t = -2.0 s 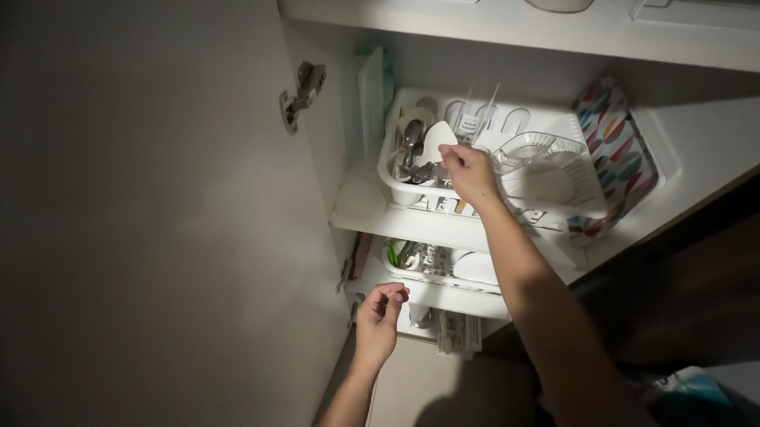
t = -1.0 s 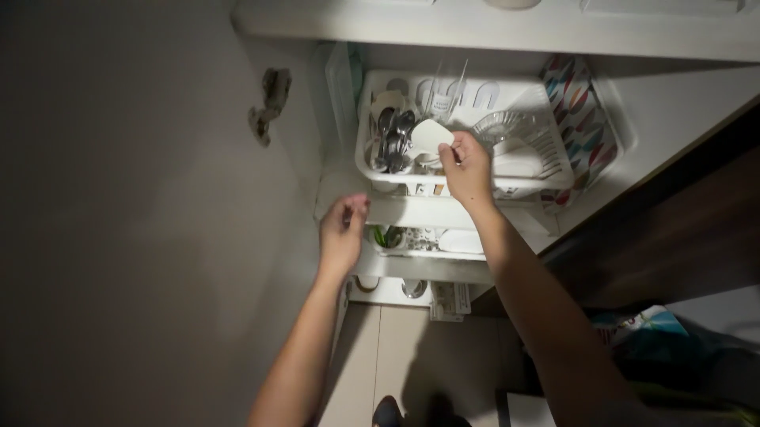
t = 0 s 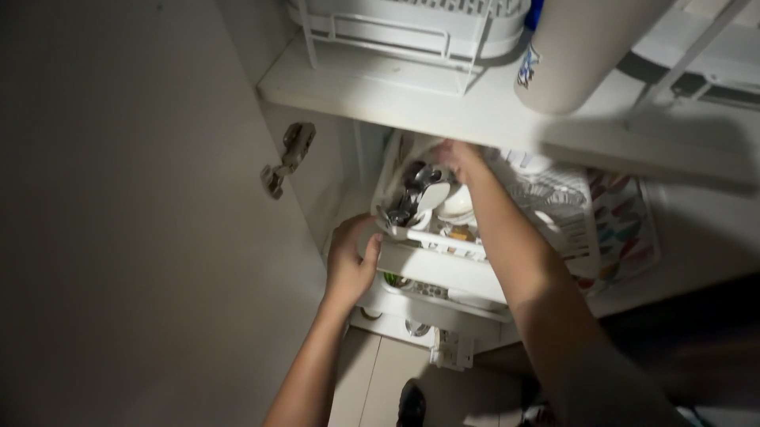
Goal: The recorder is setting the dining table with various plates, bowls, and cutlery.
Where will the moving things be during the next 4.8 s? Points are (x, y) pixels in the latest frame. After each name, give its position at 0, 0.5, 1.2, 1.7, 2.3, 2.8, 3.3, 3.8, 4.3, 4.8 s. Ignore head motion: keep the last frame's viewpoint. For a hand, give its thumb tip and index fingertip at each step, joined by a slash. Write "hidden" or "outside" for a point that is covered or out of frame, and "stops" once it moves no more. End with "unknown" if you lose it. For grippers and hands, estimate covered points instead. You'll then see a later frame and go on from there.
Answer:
white ladle with pink band: (420, 155) (490, 192) (484, 377) (471, 344) hidden hidden hidden hidden hidden hidden
narrow white utensil tray: (452, 350) (452, 350) (452, 350) (452, 350) (452, 350) (452, 350) (452, 350) (452, 350) (451, 328) (453, 324)
left hand: (378, 235)/(372, 216) (395, 277)/(401, 261) (440, 393)/(446, 388) (432, 370)/(429, 352) (424, 362)/(423, 352) stops
right hand: (451, 130)/(439, 139) (523, 196)/(506, 194) (519, 364)/(488, 365) (474, 341)/(468, 342) (454, 317)/(452, 317) (440, 317)/(443, 320) (432, 328)/(453, 311) (449, 358)/(457, 335) (455, 322)/(458, 308) (458, 317)/(463, 308)

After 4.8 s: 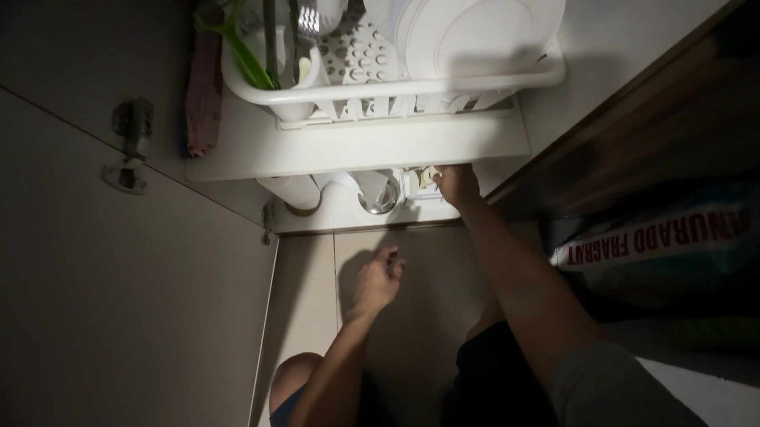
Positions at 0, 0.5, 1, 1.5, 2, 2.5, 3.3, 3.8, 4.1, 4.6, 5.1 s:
left hand: (402, 262)/(394, 246) (401, 263)/(395, 249) (400, 264)/(394, 250) (395, 264)/(393, 251) (383, 268)/(384, 261) (343, 272)/(333, 281) unknown
right hand: (432, 176)/(437, 160) (430, 181)/(425, 160) (411, 217)/(426, 187) (424, 193)/(427, 180) (496, 47)/outside unknown

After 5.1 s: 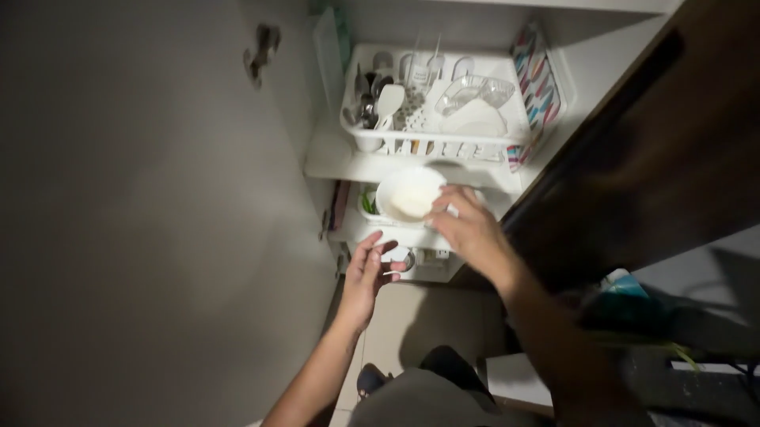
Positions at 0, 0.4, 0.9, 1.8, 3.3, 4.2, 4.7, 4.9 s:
round white bowl: (412, 195) (357, 387) outside outside outside outside hidden hidden
left hand: (377, 251)/(383, 240) (344, 354)/(345, 326) outside outside outside outside outside outside
right hand: (434, 225)/(430, 222) (402, 361)/(392, 356) outside outside outside outside outside outside

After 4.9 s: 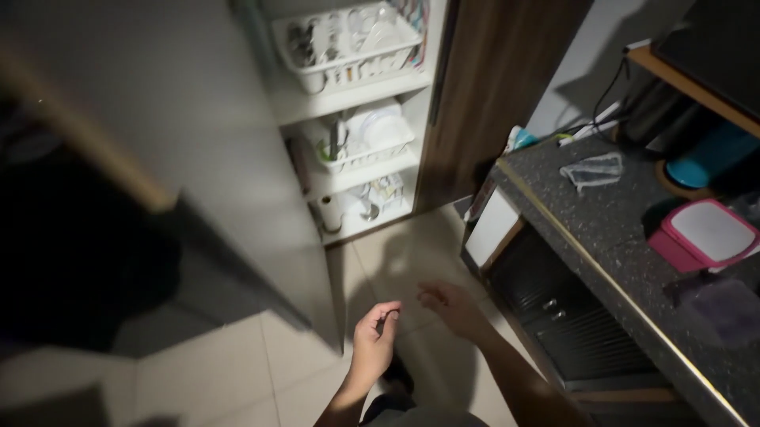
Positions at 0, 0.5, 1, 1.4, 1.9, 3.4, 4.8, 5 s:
square white bowl: hidden hidden hidden hidden hidden (379, 142) outside outside
left hand: (395, 313)/(400, 306) (367, 190)/(371, 186) (347, 142)/(348, 141) (357, 126)/(355, 125) (351, 138)/(350, 138) (365, 164)/(367, 160) outside outside
right hand: (424, 298)/(422, 285) (400, 161)/(400, 158) (357, 50)/(353, 45) (323, 40)/(326, 47) (327, 43)/(331, 59) (399, 144)/(410, 114) outside outside

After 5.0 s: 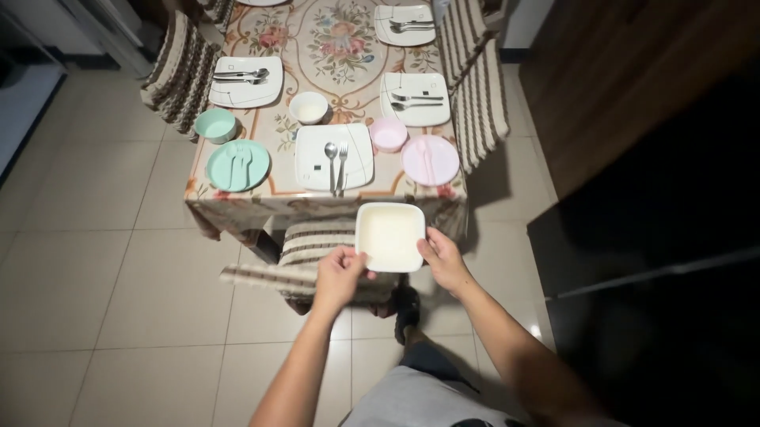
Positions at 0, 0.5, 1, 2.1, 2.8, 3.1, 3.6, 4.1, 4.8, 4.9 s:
square white bowl: (389, 237) (366, 108) (363, 112) (365, 109) (365, 109) hidden hidden hidden hidden hidden
left hand: (363, 255)/(364, 258) (353, 120)/(351, 127) (350, 120)/(349, 124) (381, 176)/(378, 173) (484, 402)/(492, 390) outside outside outside outside outside
right hand: (420, 240)/(413, 233) (454, 130)/(451, 134) (451, 126)/(447, 132) (483, 167)/(478, 172) (575, 387)/(563, 377) outside outside outside outside outside

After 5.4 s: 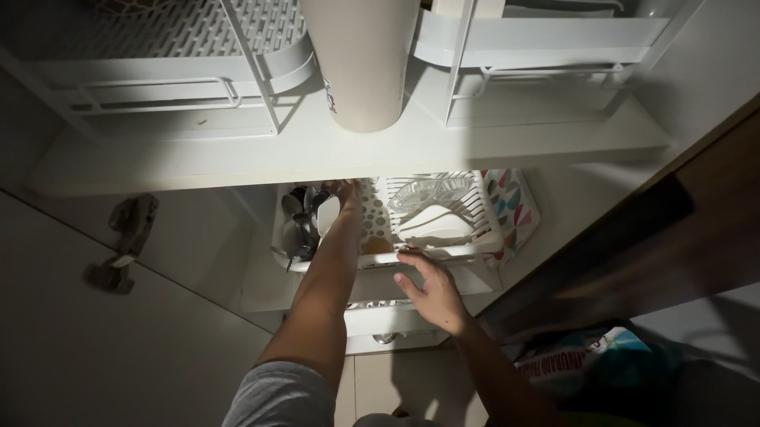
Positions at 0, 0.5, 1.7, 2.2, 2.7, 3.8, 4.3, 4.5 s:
square white bowl: hidden hidden (359, 182) (366, 248) outside hidden hidden hidden
left hand: (341, 219)/(341, 190) (337, 208)/(347, 173) (374, 218)/(377, 184) (370, 272)/(337, 227) outside unknown
right hand: (397, 276)/(400, 256) (390, 280)/(393, 259) (392, 275)/(394, 258) (402, 297)/(402, 274) outside unknown

